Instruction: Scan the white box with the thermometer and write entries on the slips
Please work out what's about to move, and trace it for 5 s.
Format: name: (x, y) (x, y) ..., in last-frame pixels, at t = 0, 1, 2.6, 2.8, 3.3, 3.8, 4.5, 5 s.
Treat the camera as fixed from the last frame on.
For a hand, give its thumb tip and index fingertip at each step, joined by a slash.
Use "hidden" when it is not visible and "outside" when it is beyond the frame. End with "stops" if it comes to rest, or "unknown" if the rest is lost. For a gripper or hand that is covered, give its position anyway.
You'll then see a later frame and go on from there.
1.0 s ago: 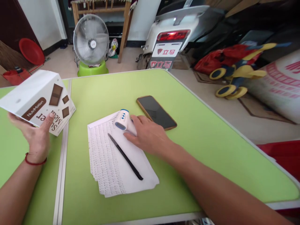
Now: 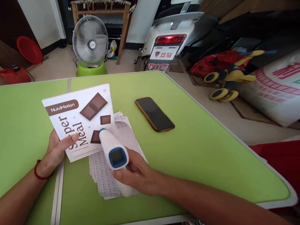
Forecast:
white Super Meal box: (81, 122) (81, 122) (79, 118) (70, 112) (43, 99) stops
white and blue infrared thermometer: (117, 160) (116, 162) (114, 155) (121, 141) (131, 125) (135, 127) stops
black pen: (125, 159) (125, 159) (125, 159) (125, 159) (125, 159) (126, 154) (134, 150) (132, 149)
left hand: (78, 135)/(77, 126) (79, 135)/(79, 124) (75, 134)/(75, 123) (69, 129)/(68, 123) (58, 117)/(40, 112) unknown
right hand: (113, 174)/(117, 167) (110, 175)/(115, 172) (112, 171)/(114, 162) (117, 154)/(115, 144) (129, 129)/(135, 126) (120, 143)/(110, 137) (116, 141)/(109, 140) (114, 142)/(107, 142)

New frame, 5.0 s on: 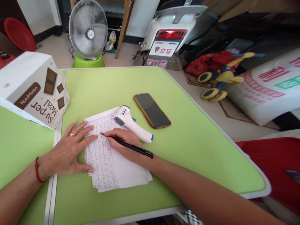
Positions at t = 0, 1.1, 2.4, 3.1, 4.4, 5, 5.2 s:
black pen: (128, 145) (132, 144) (133, 143) (134, 143) (134, 147) (133, 148) (131, 151)
left hand: (94, 172)/(99, 137) (95, 171)/(99, 137) (94, 172)/(98, 137) (94, 171)/(98, 137) (94, 166)/(98, 137) (96, 168)/(96, 138) (97, 165)/(94, 140)
right hand: (110, 138)/(103, 138) (111, 138)/(105, 138) (112, 137)/(107, 137) (114, 138)/(108, 138) (112, 140)/(110, 141) (112, 140)/(109, 141) (109, 141)/(106, 143)

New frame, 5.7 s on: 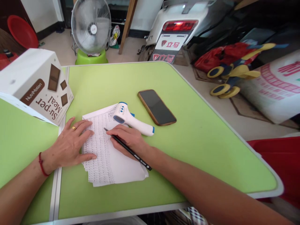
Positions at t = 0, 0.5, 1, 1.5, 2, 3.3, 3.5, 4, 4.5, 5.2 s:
white Super Meal box: (38, 87) (38, 87) (37, 86) (53, 86) (84, 110) (85, 110) (84, 110) (84, 110) (61, 96) (55, 96)
white and blue infrared thermometer: (131, 120) (131, 120) (128, 118) (142, 137) (113, 156) (111, 157) (111, 156) (108, 150) (120, 124) (124, 122)
black pen: (128, 149) (123, 152) stops
left hand: (96, 156)/(92, 135) (78, 131)/(63, 119) (63, 112)/(26, 100) (66, 119)/(56, 102) (82, 130)/(78, 117) (82, 131)/(80, 118) (82, 131)/(80, 117) (82, 131)/(76, 115) (72, 120)/(56, 106) (66, 116)/(41, 98)
right hand: (113, 137)/(107, 134) (118, 137)/(113, 136) (125, 123)/(126, 112) (125, 151)/(122, 139) (108, 168)/(112, 161) (106, 171)/(109, 165) (106, 171)/(108, 165) (106, 168)/(107, 158) (121, 130)/(120, 120) (123, 129)/(122, 123)

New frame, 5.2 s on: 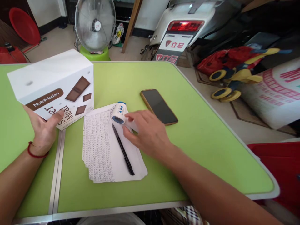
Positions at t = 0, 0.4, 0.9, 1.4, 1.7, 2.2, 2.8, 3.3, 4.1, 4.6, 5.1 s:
white Super Meal box: (56, 89) (55, 87) (55, 87) (55, 87) (55, 87) (55, 87) (55, 87) (55, 87) (55, 87) (55, 87) (64, 85)
black pen: (123, 149) (123, 146) (126, 152) (139, 134) (133, 140) (133, 140) (134, 138) (135, 139) (137, 139) (119, 156) (124, 178)
right hand: (124, 126)/(123, 120) (117, 135)/(110, 131) (115, 141)/(113, 134) (112, 139)/(112, 138) (109, 141)/(110, 144) (109, 142)/(111, 145) (110, 142)/(112, 145) (111, 141)/(113, 144) (112, 140)/(113, 144) (113, 138)/(107, 141) (127, 124)/(127, 116)

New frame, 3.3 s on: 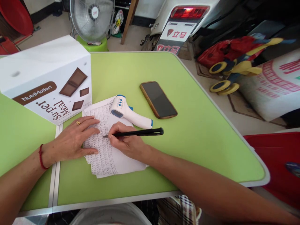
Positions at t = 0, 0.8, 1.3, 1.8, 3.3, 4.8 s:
white Super Meal box: (48, 79) (48, 79) (48, 79) (59, 78) (80, 99) (82, 100)
white and blue infrared thermometer: (129, 113) (129, 113) (129, 113) (123, 111) (109, 144) (109, 144)
black pen: (135, 133) (136, 134) (118, 151) (124, 172) stops
right hand: (110, 136)/(112, 139) (111, 134)/(112, 138) (112, 132)/(106, 136) (126, 118)/(126, 111) (105, 164)/(104, 150) (104, 164)/(105, 151)

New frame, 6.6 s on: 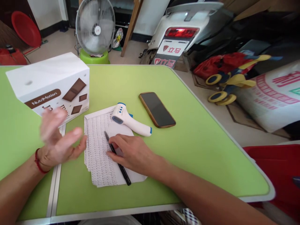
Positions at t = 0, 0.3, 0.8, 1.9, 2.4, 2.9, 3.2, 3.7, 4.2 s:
black pen: (118, 159) (122, 151) (145, 145) (134, 146) (135, 146) (135, 145) stops
left hand: (88, 138)/(84, 123) (98, 152)/(99, 128) (98, 157)/(97, 138) (98, 157)/(99, 140) stops
right hand: (110, 149)/(110, 145) (120, 141)/(107, 140) (121, 136)/(111, 136) (110, 148)/(107, 150) stops

